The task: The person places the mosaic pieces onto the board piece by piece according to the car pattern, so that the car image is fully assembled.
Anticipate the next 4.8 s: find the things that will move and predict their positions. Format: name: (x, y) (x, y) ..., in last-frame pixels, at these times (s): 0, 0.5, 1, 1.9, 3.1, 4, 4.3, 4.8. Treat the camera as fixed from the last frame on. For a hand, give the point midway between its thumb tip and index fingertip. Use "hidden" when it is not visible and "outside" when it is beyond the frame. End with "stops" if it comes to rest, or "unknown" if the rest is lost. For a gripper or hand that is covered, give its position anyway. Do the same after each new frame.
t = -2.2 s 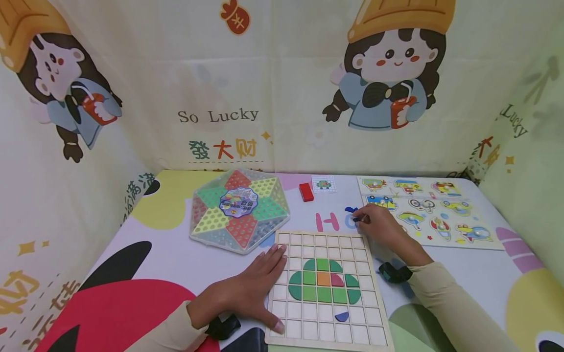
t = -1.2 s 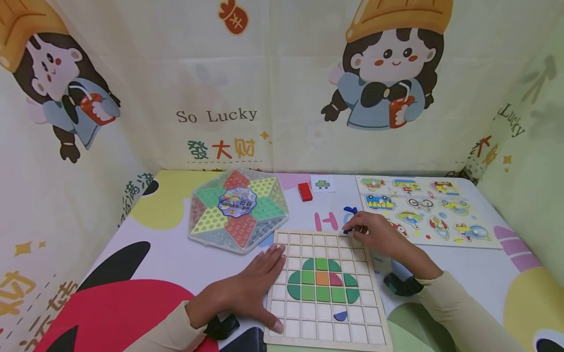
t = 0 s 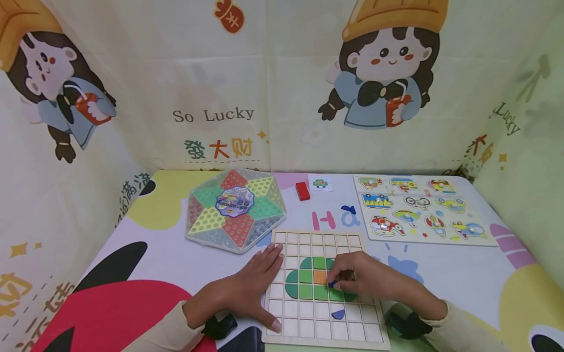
blue semicircle mosaic piece: (331, 285) (334, 307) stops
right hand: (332, 290) (334, 313) (332, 311) (335, 263) (352, 211) (352, 210) (354, 209) (343, 212)

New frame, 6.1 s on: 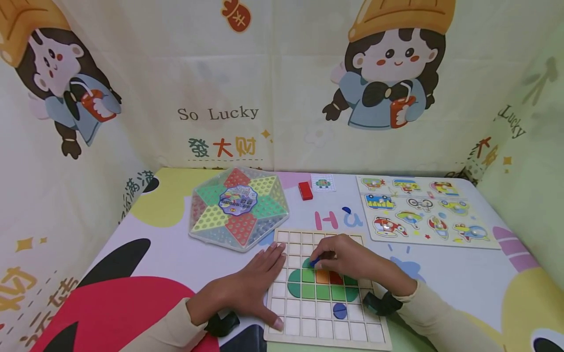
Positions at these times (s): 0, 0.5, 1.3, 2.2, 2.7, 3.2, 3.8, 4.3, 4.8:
blue semicircle mosaic piece: (314, 262) (310, 284) (308, 308) stops
right hand: (313, 269) (308, 291) (306, 316) (311, 302) (320, 276) (332, 239) (345, 212) stops

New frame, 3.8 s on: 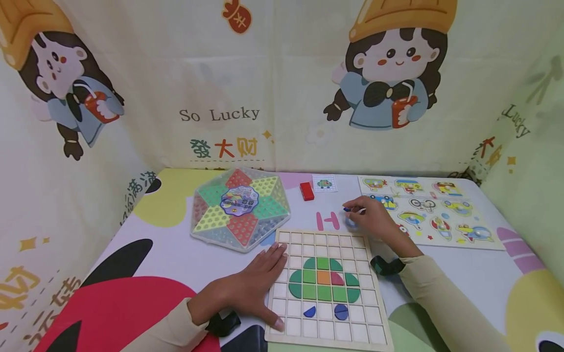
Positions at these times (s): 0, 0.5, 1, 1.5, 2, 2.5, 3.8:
blue semicircle mosaic piece: (347, 209) (347, 208) (347, 211) (343, 217) (331, 228) (322, 244) (308, 309)
right hand: (347, 213) (347, 210) (348, 211) (344, 216) (333, 229) (321, 247) (304, 312)

